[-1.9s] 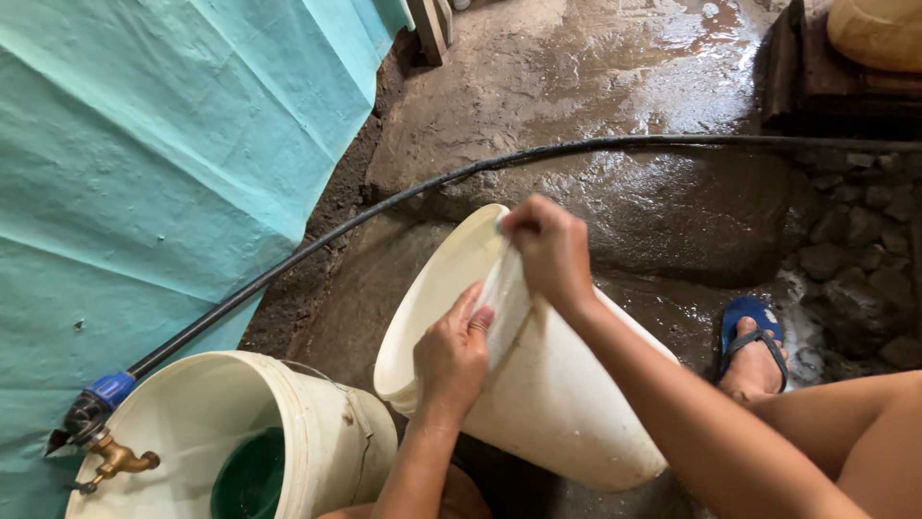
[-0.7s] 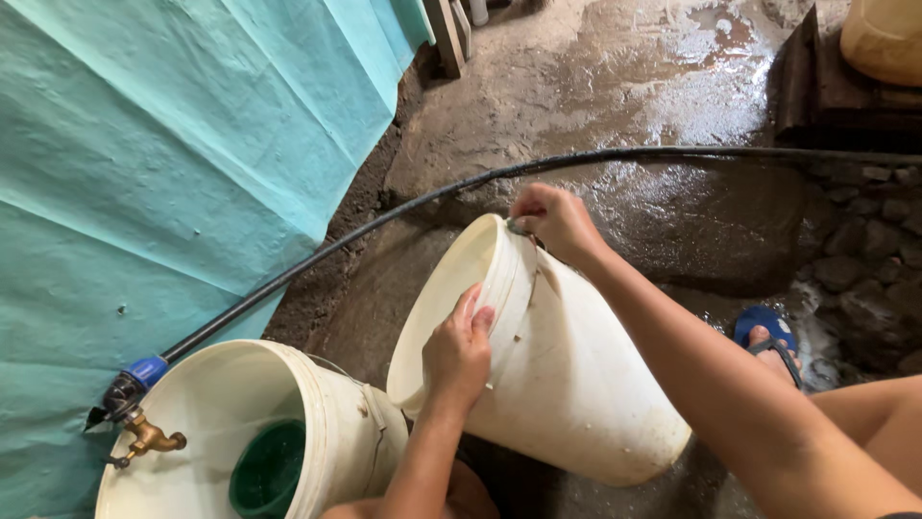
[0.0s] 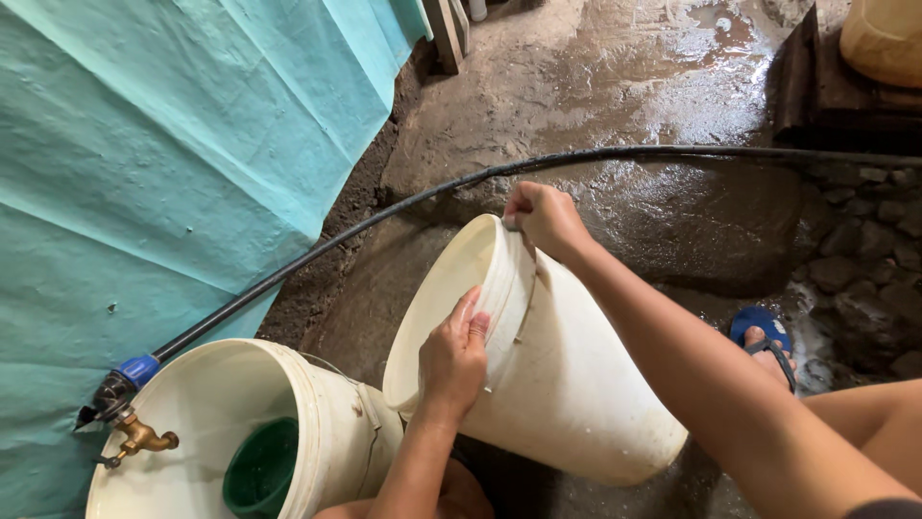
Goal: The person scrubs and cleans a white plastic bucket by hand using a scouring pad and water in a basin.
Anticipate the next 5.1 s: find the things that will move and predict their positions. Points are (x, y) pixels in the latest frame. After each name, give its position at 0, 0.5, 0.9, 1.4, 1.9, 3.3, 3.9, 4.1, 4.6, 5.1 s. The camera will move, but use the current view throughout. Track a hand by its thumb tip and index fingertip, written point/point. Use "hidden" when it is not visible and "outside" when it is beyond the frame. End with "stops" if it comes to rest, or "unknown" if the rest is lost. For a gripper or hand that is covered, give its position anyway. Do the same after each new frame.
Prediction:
white plastic bucket: (530, 358) (531, 354) (525, 376) (522, 314) (519, 307) (510, 310) (509, 308) (510, 308) (514, 311) (507, 314)
green scouring pad: (511, 222) (504, 249) (513, 284) (531, 279) (536, 197) (497, 251) (499, 260) (514, 211) (486, 282) (514, 262)
left hand: (482, 310)/(476, 286) (475, 308)/(472, 282) (510, 292)/(502, 277) (499, 310)/(508, 291) (498, 313)/(497, 284) (501, 296)/(492, 279) (499, 297)/(488, 276) (501, 303)/(495, 285) (495, 298)/(488, 281) (495, 294)/(485, 269)
right hand: (511, 217)/(510, 213) (511, 251)/(505, 244) (512, 298)/(511, 283) (525, 288)/(529, 268) (535, 197)/(536, 191) (497, 257)/(496, 241) (508, 276)/(504, 260) (515, 208)/(514, 201) (505, 279)/(499, 270) (513, 267)/(514, 252)

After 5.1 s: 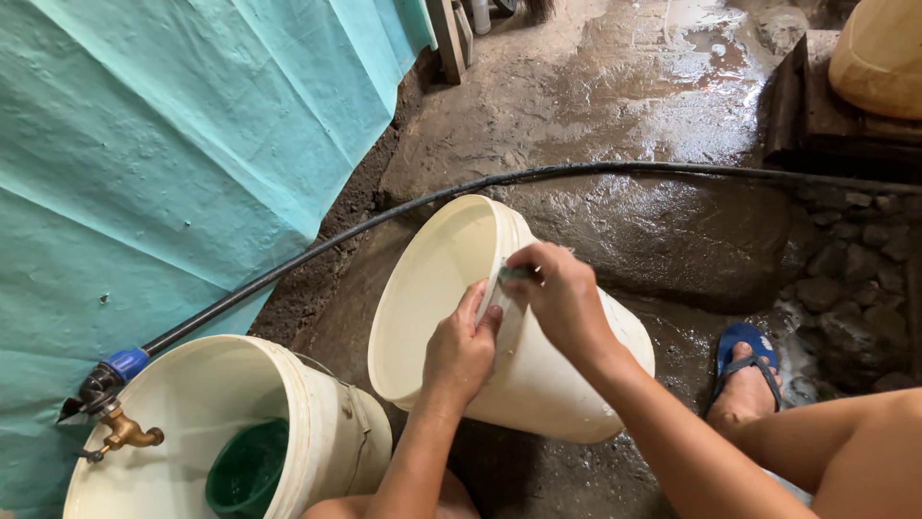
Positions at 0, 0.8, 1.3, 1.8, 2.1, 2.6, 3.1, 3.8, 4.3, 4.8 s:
white plastic bucket: (504, 326) (512, 328) (498, 331) (496, 350) (495, 357) (491, 351) (494, 342) (493, 328) (487, 323) (482, 327)
green scouring pad: (513, 274) (513, 262) (515, 256) (518, 275) (506, 294) (492, 308) (529, 245) (494, 268) (493, 266) (501, 254)
left hand: (494, 306)/(484, 280) (496, 313)/(484, 282) (499, 315)/(489, 281) (498, 332)/(486, 298) (481, 335)/(477, 298) (473, 328)/(475, 296) (471, 325)/(466, 313) (516, 324)/(477, 315) (491, 314)/(480, 313) (497, 320)/(487, 315)
right hand: (512, 280)/(514, 264) (513, 262)/(518, 260) (517, 255)/(526, 254) (522, 270)/(525, 268) (521, 287)/(511, 292) (514, 303)/(501, 306) (539, 241)/(532, 227) (501, 272)/(492, 258) (491, 276)/(489, 261) (497, 254)/(506, 253)

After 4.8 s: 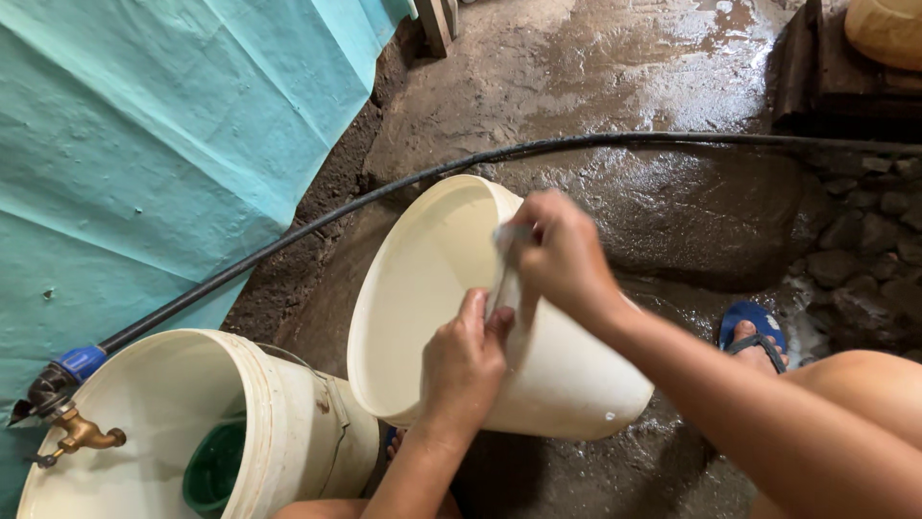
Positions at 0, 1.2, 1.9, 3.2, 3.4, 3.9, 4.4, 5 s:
white plastic bucket: (490, 317) (487, 342) (497, 344) (490, 328) (492, 328) (490, 324) (485, 333) (488, 335)
green scouring pad: (509, 238) (533, 231) (546, 219) (526, 230) (525, 230) (529, 234) (495, 270) (503, 359)
left hand: (506, 309)/(495, 304) (501, 300)/(494, 312) (497, 304)/(492, 315) (473, 282)/(477, 264) (476, 286)/(480, 264) (475, 285)/(479, 264) (484, 272)/(495, 261) (488, 268)/(477, 253)
right hand: (504, 238)/(514, 237) (533, 234)/(533, 232) (554, 227)/(546, 215) (531, 220)/(519, 225) (528, 219)/(520, 221) (537, 230)/(523, 226) (508, 279)/(494, 275) (502, 393)/(505, 375)

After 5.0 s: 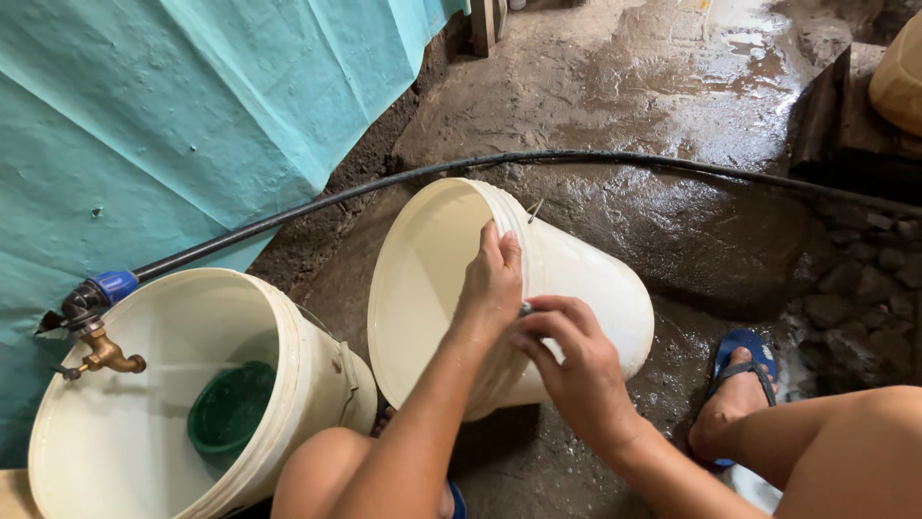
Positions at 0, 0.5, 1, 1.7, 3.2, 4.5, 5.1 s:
white plastic bucket: (504, 300) (507, 297) (510, 301) (515, 288) (522, 291) (524, 295) (536, 302)
green scouring pad: (524, 310) (523, 221) (533, 249) (527, 292) (500, 230) (513, 298) (546, 310)
left hand: (513, 236)/(502, 225) (509, 233)/(503, 221) (493, 235)/(487, 229) (499, 229)/(492, 232) (471, 237)/(468, 250) (469, 249)/(466, 262) (507, 241)/(505, 249)
right hand: (519, 341)/(525, 324) (526, 212)/(528, 205) (534, 247)/(531, 242) (523, 298)/(526, 279) (491, 228)/(507, 227) (503, 294)/(507, 291) (543, 301)/(540, 301)

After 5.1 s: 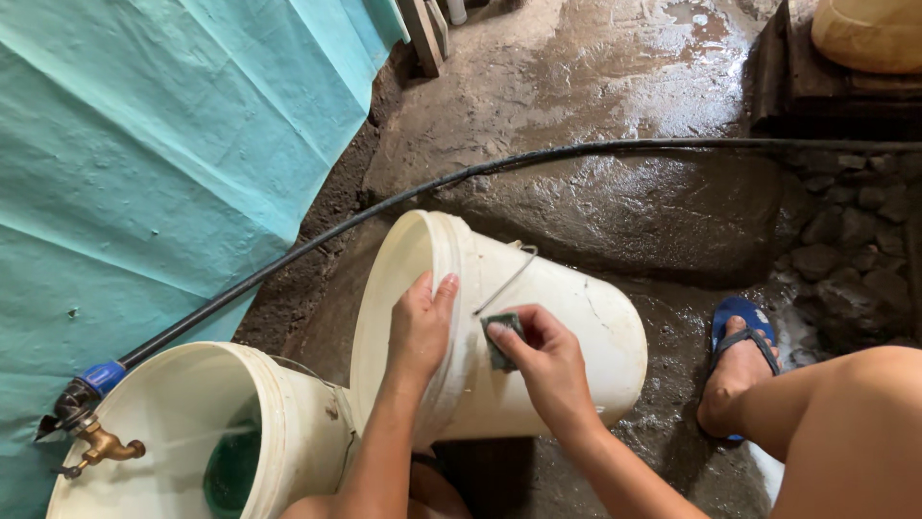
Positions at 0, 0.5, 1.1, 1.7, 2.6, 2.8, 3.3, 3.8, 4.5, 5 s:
green scouring pad: (501, 337) (505, 261) (493, 251) (495, 264) (486, 294) (482, 222) (489, 307) (474, 340) (496, 346) (490, 334)
left hand: (452, 277)/(456, 282) (470, 288)/(469, 306) (468, 297)/(467, 314) (457, 291)/(464, 305) (458, 289)/(463, 299) (464, 291)/(468, 303) (450, 282)/(459, 288) (454, 280)/(464, 282) (469, 278)/(473, 300) (457, 278)/(465, 295)
right hand: (497, 330)/(495, 330) (498, 256)/(510, 263) (489, 250)/(494, 243) (495, 268)/(496, 260) (488, 291)/(486, 290) (477, 224)/(486, 214) (490, 304)/(482, 300) (477, 335)/(473, 335) (495, 340)/(495, 342) (491, 331)/(505, 339)

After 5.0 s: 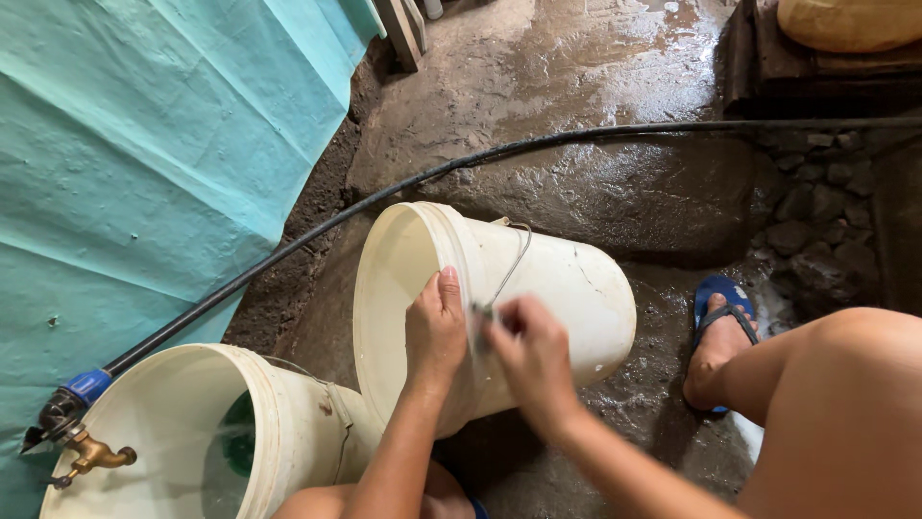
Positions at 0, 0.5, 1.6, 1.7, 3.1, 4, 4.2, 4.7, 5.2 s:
white plastic bucket: (486, 314) (498, 315) (501, 302) (501, 305) (498, 312) (499, 313) (498, 312) (499, 314) (505, 319)
green scouring pad: (483, 323) (497, 258) (482, 365) (486, 356) (473, 284) (457, 223) (463, 307) (460, 225) (459, 246)
left hand: (448, 269)/(456, 286) (473, 292)/(476, 309) (474, 258)/(467, 266) (471, 252)/(467, 264) (445, 263)/(444, 279) (442, 270)/(446, 281) (434, 266)/(444, 272) (439, 269)/(447, 276) (433, 270)/(439, 275)
right hand: (483, 320)/(497, 328) (500, 250)/(504, 253) (490, 366)/(496, 356) (496, 357)/(501, 348) (475, 279)/(495, 283) (459, 221)/(475, 224) (476, 292)/(481, 295) (464, 222)/(481, 223) (473, 240)/(478, 240)

